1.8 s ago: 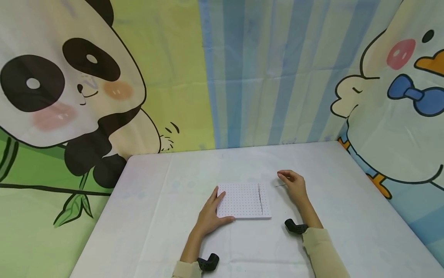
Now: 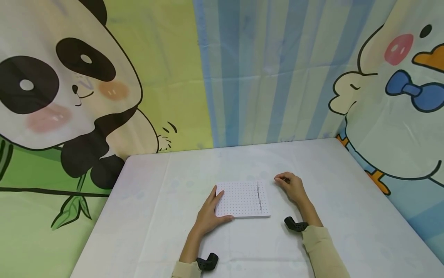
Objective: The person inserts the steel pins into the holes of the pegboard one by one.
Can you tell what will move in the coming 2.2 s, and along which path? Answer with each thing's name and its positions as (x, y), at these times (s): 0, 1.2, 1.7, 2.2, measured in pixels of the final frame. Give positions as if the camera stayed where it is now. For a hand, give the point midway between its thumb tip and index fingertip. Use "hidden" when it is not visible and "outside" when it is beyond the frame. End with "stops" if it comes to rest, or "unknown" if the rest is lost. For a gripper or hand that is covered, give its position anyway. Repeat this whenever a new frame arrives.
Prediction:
thin steel pin: (275, 179) (258, 182) stops
right hand: (274, 180) (257, 177) (256, 180) (256, 181)

